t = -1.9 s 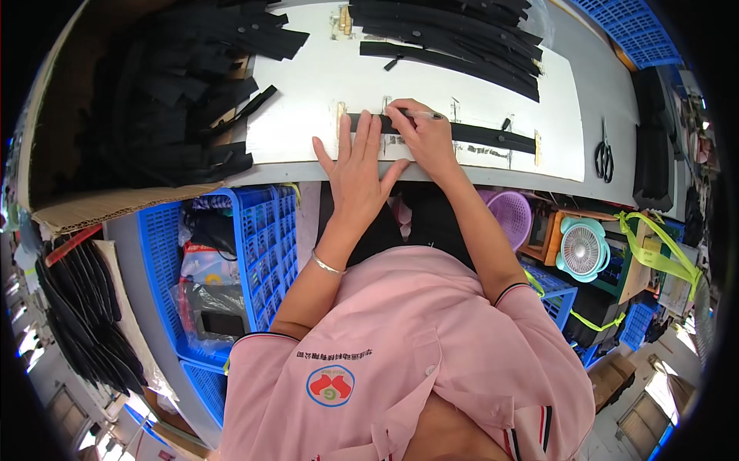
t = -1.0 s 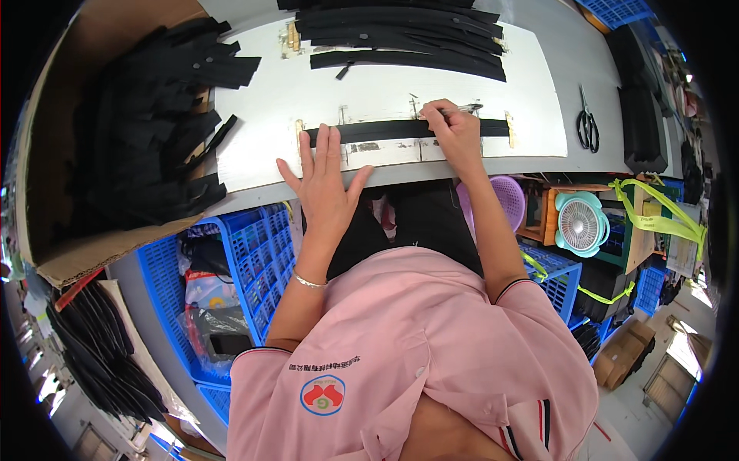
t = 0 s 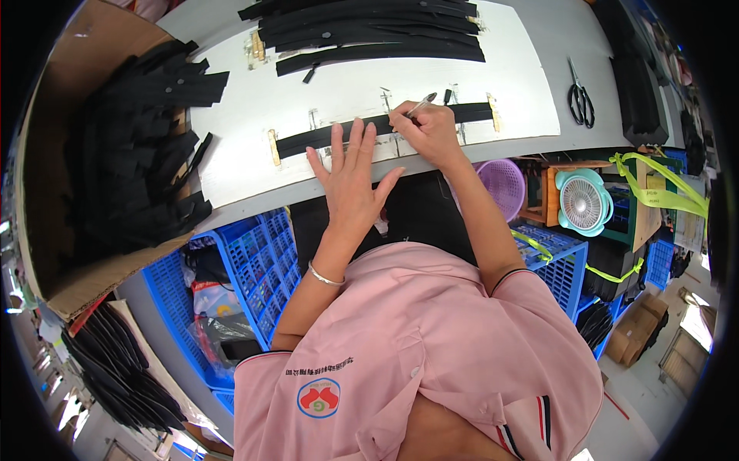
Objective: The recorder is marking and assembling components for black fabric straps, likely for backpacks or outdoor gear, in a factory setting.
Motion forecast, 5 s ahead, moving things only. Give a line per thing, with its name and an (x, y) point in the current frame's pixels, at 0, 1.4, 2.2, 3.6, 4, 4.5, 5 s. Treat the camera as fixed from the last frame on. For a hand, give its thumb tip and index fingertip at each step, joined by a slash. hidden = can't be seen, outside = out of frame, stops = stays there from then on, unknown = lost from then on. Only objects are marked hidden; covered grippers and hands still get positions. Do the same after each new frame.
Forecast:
silver marking pen: (416, 109) (474, 100) (508, 107) (464, 120) (452, 175) (469, 161) (483, 160)
black zipper strip: (385, 124) (382, 124) (379, 103) (376, 68) stops
black zipper strip: hidden hidden hidden (305, 117) (311, 124) (362, 118) (382, 121)
left hand: (400, 171)/(370, 128) (443, 121)/(442, 113) (419, 118)/(444, 95) (401, 120)/(385, 92) (415, 148)/(395, 107) (408, 159)/(390, 114) (365, 164)/(338, 128)
right hand: (393, 117)/(394, 118) (454, 96)/(452, 100) (480, 102)/(473, 105) (471, 111)/(466, 96) (441, 150)/(439, 128) (456, 142)/(467, 120) (465, 146)/(482, 121)

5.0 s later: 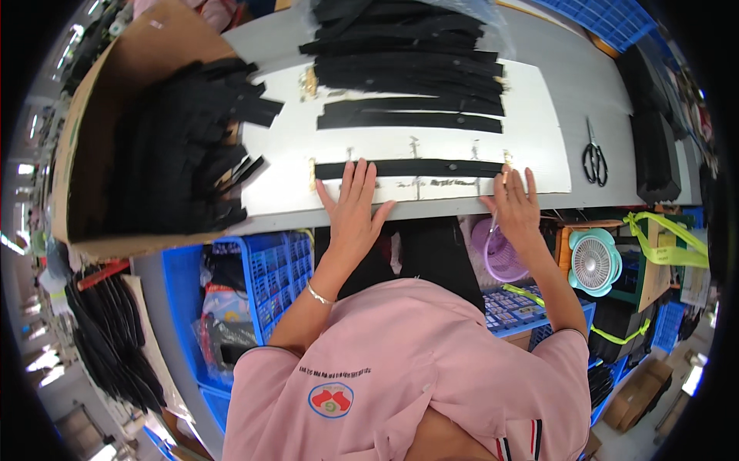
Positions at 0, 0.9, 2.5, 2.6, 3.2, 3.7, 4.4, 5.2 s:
silver marking pen: (495, 213) (403, 168) (448, 157) (448, 157) (436, 159) (439, 164) (498, 157) (498, 159)
left hand: (389, 203)/(370, 168) (372, 208)/(349, 176) unknown
right hand: (482, 198)/(498, 177) (370, 159)/(366, 152) (423, 154)/(425, 157) (423, 154)/(424, 156) (417, 153)/(421, 155) (417, 164)/(419, 168) (478, 151)/(475, 155) (477, 161)/(476, 170)

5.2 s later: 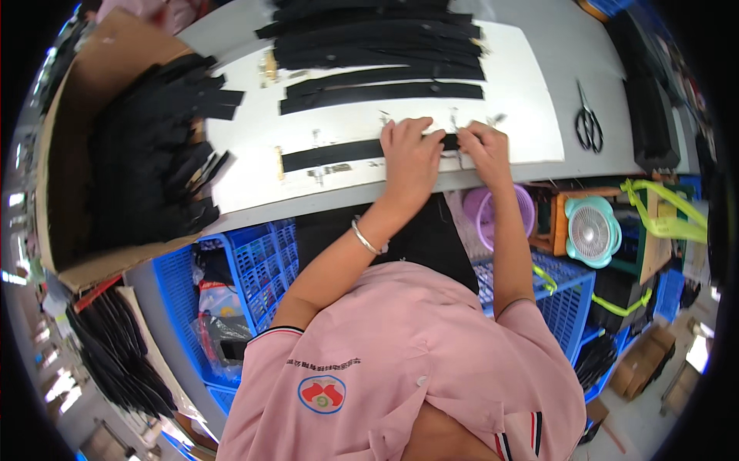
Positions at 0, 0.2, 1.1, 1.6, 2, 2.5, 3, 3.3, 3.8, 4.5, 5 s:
silver marking pen: (483, 127) (507, 136) (503, 130) (474, 172) (479, 181) (483, 180) (462, 170) (366, 134) (353, 140) (407, 133) (425, 127)
black zipper strip: (383, 148) (387, 142) (376, 66) stops
black zipper strip: hidden hidden (210, 172) (327, 163) (388, 154) (386, 147) stops
left hand: (437, 150)/(443, 135) (421, 142)/(431, 112) (220, 176)/(213, 168) (391, 138)/(390, 129) (381, 168)/(377, 147) (337, 190)/(322, 163) (331, 184)/(316, 159) stops
right hand: (459, 131)/(460, 140) (478, 128)/(472, 136) (476, 121)/(470, 124) (449, 139)/(452, 122) (471, 159)/(480, 135) (479, 157)/(488, 135) (435, 144)/(434, 127) (335, 141)/(336, 139) (327, 143)/(330, 138) (373, 136)/(371, 139) (397, 126)/(400, 128)

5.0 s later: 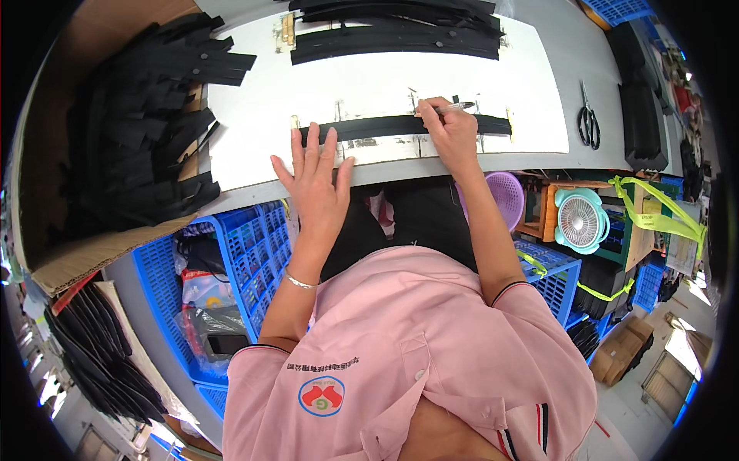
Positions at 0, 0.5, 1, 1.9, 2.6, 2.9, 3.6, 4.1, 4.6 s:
silver marking pen: (446, 108) (447, 115) (460, 117) (489, 114) (495, 117) (519, 112) (522, 118) (516, 116) (511, 115)
black zipper strip: (405, 124) (405, 124) (409, 124) (406, 125) (402, 123) (403, 117) (399, 59) stops
left hand: (348, 160)/(335, 131) (399, 136)/(397, 127) (397, 137)/(396, 128) (464, 131)/(464, 123) (472, 136)/(469, 131) (460, 144)/(455, 115) (352, 88)/(360, 68) (219, 76)/(226, 66) (205, 89)/(207, 79)
right hand: (419, 105)/(419, 108) (420, 110)/(419, 115) (431, 120)/(428, 127) (476, 107)/(472, 110) (484, 119)/(482, 130) (503, 103)/(492, 110) (502, 108)/(492, 111) (493, 107)/(485, 108) (490, 105)/(483, 106)

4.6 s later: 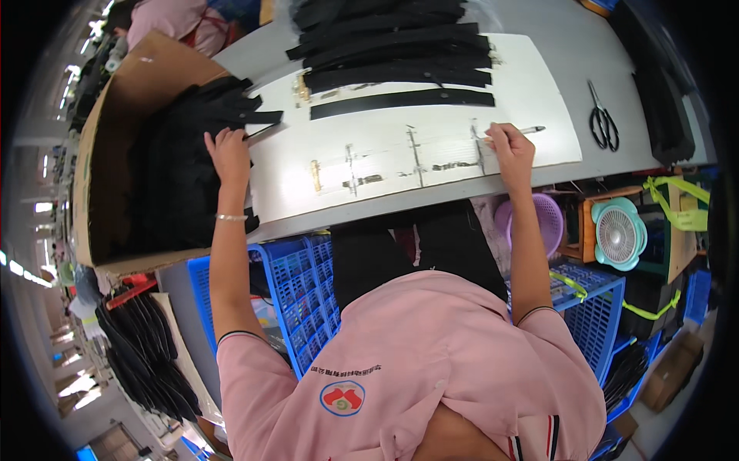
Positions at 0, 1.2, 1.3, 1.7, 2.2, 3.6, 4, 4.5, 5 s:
silver marking pen: (515, 133) (509, 187) (510, 189) (431, 155) (384, 145) (447, 131) (441, 132) (440, 139) (465, 140)
black zipper strip: (237, 141) (414, 156) (414, 155) (413, 156) (414, 155) hidden (416, 156) stops
left hand: (245, 139)/(246, 131) (373, 197)/(348, 167) (370, 197)/(346, 168) (372, 194)/(350, 167) (376, 194)/(347, 164) unknown
right hand: (492, 127)/(487, 129) (500, 164)/(502, 146) (501, 161)/(501, 145) (399, 154)/(397, 146) (360, 156)/(363, 153) (421, 136)/(422, 142) (418, 137)/(422, 139) (417, 146)/(420, 150) (434, 149)/(433, 154)

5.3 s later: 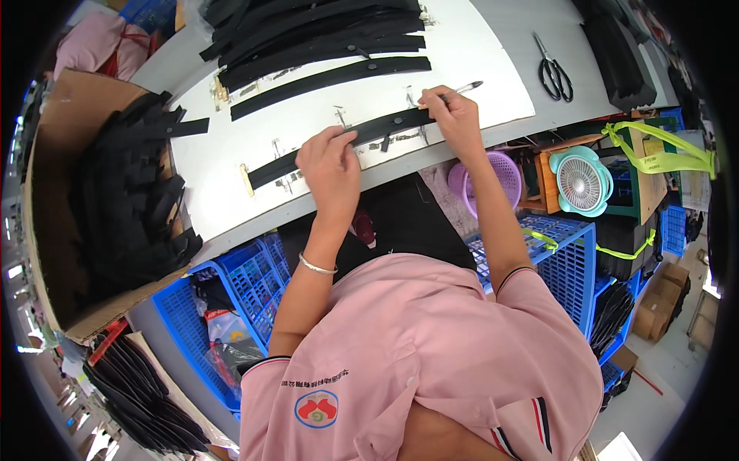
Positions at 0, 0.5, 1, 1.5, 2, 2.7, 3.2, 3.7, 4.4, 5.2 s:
silver marking pen: (454, 92) (429, 100) (437, 94) (442, 101) (445, 90) (455, 93) (444, 100) (409, 77) (395, 167) (458, 158)
black zipper strip: (344, 137) (346, 141) (347, 134) (338, 144) (338, 144) (338, 144) (334, 143) (309, 77) (331, 70) (331, 70)
black zipper strip: (185, 129) (185, 129) (185, 129) (185, 129) (185, 129) (185, 129) (185, 129) (190, 125) (273, 166) (343, 141)
left hand: (355, 145)/(353, 138) (405, 125)/(402, 120) (405, 120)/(403, 115) (385, 275)/(387, 258) (365, 299)/(368, 286) (365, 278)/(364, 271) (223, 163)/(223, 149) (191, 124)/(193, 117) (354, 146)/(344, 123) (314, 189)/(283, 164)
right hand: (424, 94)/(419, 100) (411, 100)/(412, 106) (413, 103)/(413, 109) (417, 106)/(413, 113) (420, 93)/(415, 101) (427, 87)/(418, 88) (428, 94)/(423, 87) (378, 74)/(393, 45) (385, 142)/(386, 122) (443, 133)/(447, 117)

